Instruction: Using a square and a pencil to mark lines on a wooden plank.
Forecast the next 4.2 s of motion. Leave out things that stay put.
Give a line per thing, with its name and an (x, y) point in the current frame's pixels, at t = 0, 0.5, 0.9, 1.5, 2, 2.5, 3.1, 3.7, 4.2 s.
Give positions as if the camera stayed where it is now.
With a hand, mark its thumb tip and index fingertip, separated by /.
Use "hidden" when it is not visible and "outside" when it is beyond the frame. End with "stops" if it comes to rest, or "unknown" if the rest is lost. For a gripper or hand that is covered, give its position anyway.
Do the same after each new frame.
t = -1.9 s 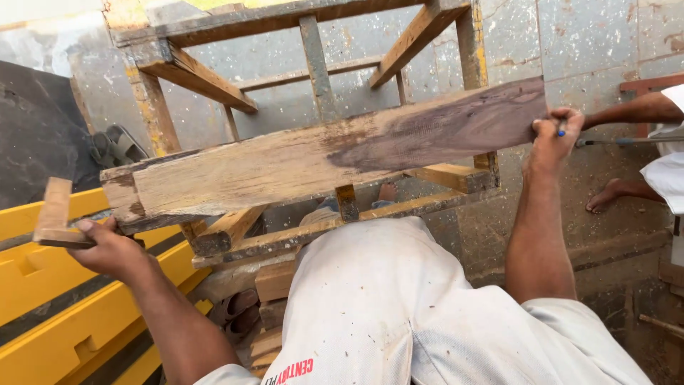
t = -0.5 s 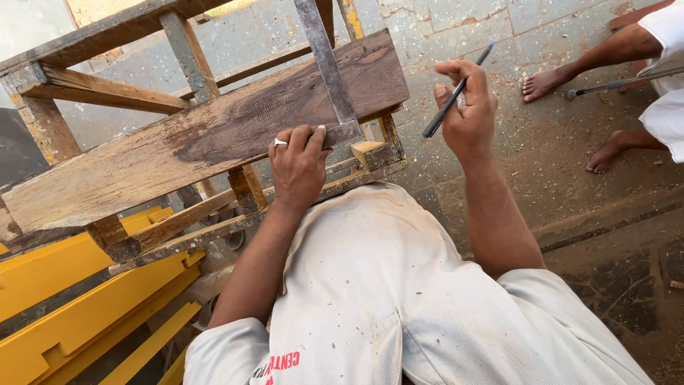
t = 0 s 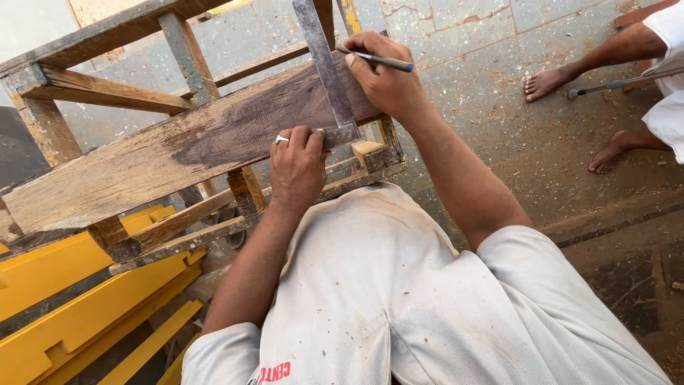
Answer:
metal try square: (335, 90) (331, 83) (331, 79) (366, 64) (366, 64) (365, 62) (379, 81) (224, 123) (209, 122)
black pen with blue end: (376, 59) (384, 94) (370, 48) (423, 53) (402, 33) (402, 43) (495, 69) (359, 133) (317, 139)
left hand: (327, 152)/(318, 132) (325, 152)/(319, 133) (327, 157)/(319, 133) (364, 138)/(354, 113) (364, 137)/(353, 114) (363, 139)/(354, 114) (370, 143)/(358, 121) (230, 187)/(216, 166) (218, 190)/(205, 170)
right hand: (352, 55)/(350, 48) (358, 89)/(354, 87) (349, 58)/(346, 56) (397, 54)/(394, 47) (380, 32)/(379, 25) (392, 79)/(393, 80) (471, 56)/(470, 46) (339, 120)/(334, 111) (294, 128)/(289, 116)

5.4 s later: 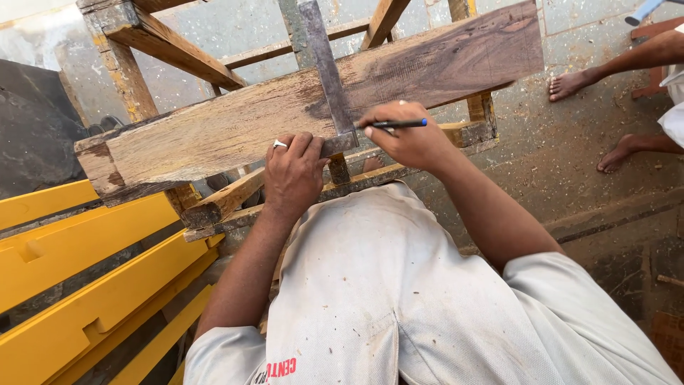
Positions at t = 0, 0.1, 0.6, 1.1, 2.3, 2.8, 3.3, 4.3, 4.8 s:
metal try square: (333, 92) (336, 93) (342, 95) (310, 98) (311, 102) (310, 101) (297, 106) (210, 162) (203, 165)
black pen with blue end: (393, 124) (387, 101) (420, 104) (431, 90) (343, 69) (346, 63) (362, 142) (294, 176) (213, 149)
left hand: (326, 162)/(317, 139) (328, 163)/(319, 140) (332, 163)/(324, 142) (305, 168)/(296, 144) (307, 168)/(295, 147) (308, 170)/(295, 149) (300, 172)/(287, 154) (264, 191)/(260, 184) (254, 195)/(253, 187)
right hand: (365, 124)/(363, 123) (364, 121)/(365, 121) (384, 121)/(382, 120) (401, 89)/(399, 86) (322, 68)/(320, 59) (330, 90)/(331, 95) (340, 134)/(334, 124) (284, 194)/(282, 172) (198, 171)/(210, 160)

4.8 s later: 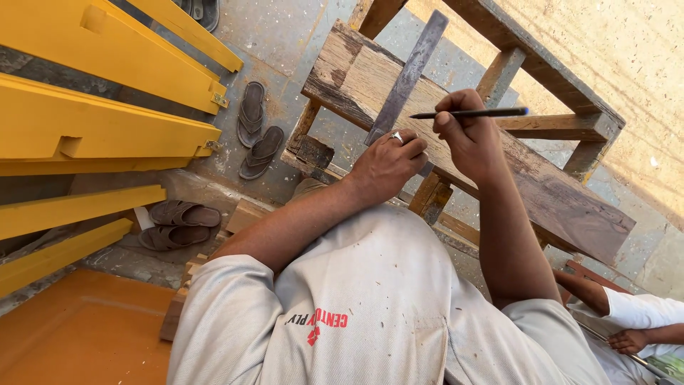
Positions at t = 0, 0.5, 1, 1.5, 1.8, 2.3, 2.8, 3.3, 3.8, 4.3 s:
metal try square: (395, 101) (393, 101) (392, 101) (368, 87) (363, 87) (354, 104) (355, 102) (376, 88) (461, 246) (583, 282)
black pen with blue end: (470, 113) (437, 34) (438, 30) (453, 70) (433, 73) (380, 64) (382, 40) (494, 86) (476, 248) (567, 287)
wide two-tone wooden plank: (462, 141) (462, 141) (462, 141) (462, 141) (462, 141) (462, 141) (462, 141) (462, 141) (462, 141) (455, 162)
left hand: (412, 161)/(416, 155) (410, 164)/(414, 158) (409, 163)/(414, 157) (387, 152)/(392, 145) (385, 153)/(389, 147) (382, 159)/(392, 147) (381, 158)/(389, 151) (399, 167)/(409, 151) (495, 213)/(497, 206) (453, 207)/(495, 148)
right hand: (435, 113)/(439, 113) (405, 57)/(414, 61) (410, 40)/(420, 44) (413, 71)/(425, 71) (394, 78)/(406, 75) (348, 85)/(357, 81) (355, 67)/(364, 68) (470, 76)/(461, 69) (462, 245)/(476, 231) (574, 273)/(573, 276)

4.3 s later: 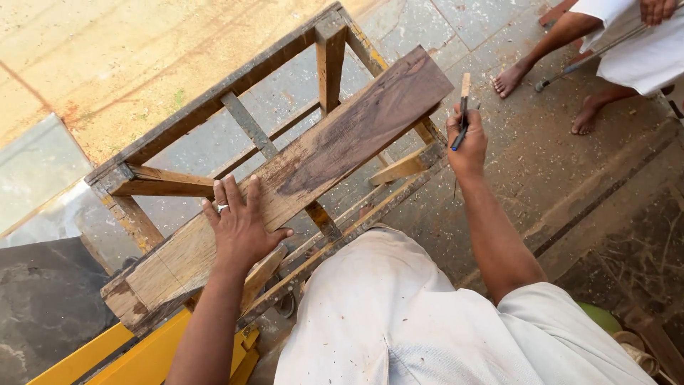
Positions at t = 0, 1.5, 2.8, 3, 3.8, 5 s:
metal try square: (464, 112) (410, 34) (474, 173) (486, 170) (497, 179) (502, 200)
black pen with blue end: (461, 130) (414, 57) (477, 179) (490, 177) (502, 181) (506, 213)
wide two-tone wooden plank: (286, 184) (259, 165) (277, 102) stops
knotty wooden plank with rough dark edge: hidden (300, 201) (287, 156) (286, 150) (279, 172) (279, 148)
left hand: (292, 235)/(253, 178) (263, 175)/(236, 140) (273, 217)/(255, 156) (279, 202)/(244, 133) (271, 213)/(256, 185) (281, 180)/(259, 152)
right hand: (448, 117)/(454, 118) (402, 47)/(413, 48) (461, 171)/(462, 167) (472, 167)/(474, 164) (485, 173)/(486, 170) (490, 200)/(490, 199)

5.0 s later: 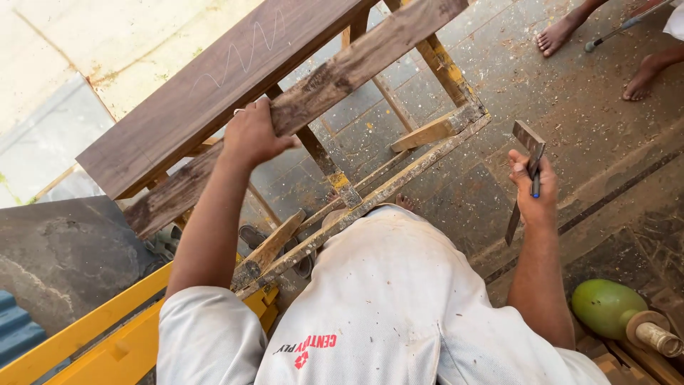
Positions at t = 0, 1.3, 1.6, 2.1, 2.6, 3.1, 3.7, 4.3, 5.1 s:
metal try square: (531, 163) (407, 85) (416, 75) (470, 39) (475, 37) (480, 49) (485, 61) (505, 45) (503, 23)
black pen with blue end: (535, 176) (487, 63) (501, 49) outside (528, 26) (536, 52) (517, 27) (575, 27) outside
knotty wooden plank with rough dark edge: (294, 110) (369, 96) (355, 106) (366, 71) (372, 69) (373, 83) (369, 103) (370, 105) (370, 75)
left hand: (297, 143)/(276, 115) (381, 96)/(372, 81) (383, 84)/(361, 63) (443, 52)/(432, 28) (447, 46)/(435, 24) (448, 52)/(436, 32) (453, 56)/(438, 40) (473, 39)/(458, 24) (474, 34)/(462, 13)
right hand: (517, 163)/(518, 162) (468, 67)/(454, 62) (485, 58)/(486, 43) outside (499, 27)/(499, 18) (505, 47)/(499, 40) (497, 31)/(493, 26) (542, 24)/(541, 19) (529, 3)/outside

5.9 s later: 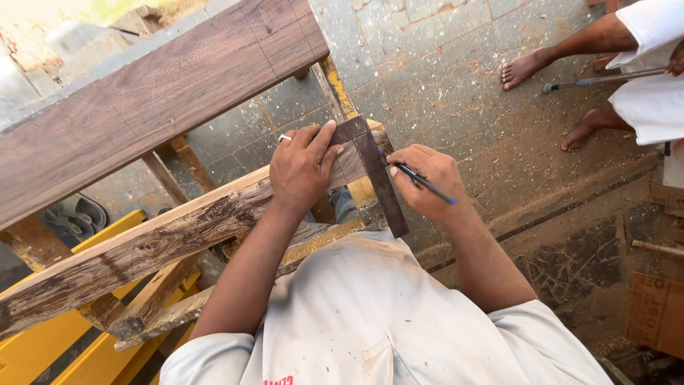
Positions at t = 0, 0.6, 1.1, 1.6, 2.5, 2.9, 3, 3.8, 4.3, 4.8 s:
metal try square: (373, 166) (378, 156) (393, 151) (196, 226) (171, 247) (189, 242) (187, 240) (193, 220) stops
black pen with blue end: (419, 179) (416, 133) (437, 205) (274, 270) (274, 201) (274, 200) (273, 198) (250, 179) (215, 194) (231, 208)
knotty wooden plank with rough dark edge: (187, 230) (183, 235) (183, 235) (183, 235) (208, 204) (210, 204) (209, 202) (204, 198) stops
left hand: (343, 149)/(331, 125) (348, 134)/(336, 109) (353, 137)/(342, 114) (161, 244)/(121, 207) (137, 238)/(122, 220) (174, 235)/(151, 215) (173, 234)/(149, 215) (161, 204)/(144, 183) stops
right hand: (395, 161)/(393, 151) (394, 137)/(390, 126) (405, 193)/(407, 185) (245, 260)/(247, 250) (275, 197)/(252, 194) (277, 199)/(250, 193) (277, 198)/(250, 192) (244, 200)/(237, 165) (194, 195)/(197, 187) (201, 202)/(204, 198)

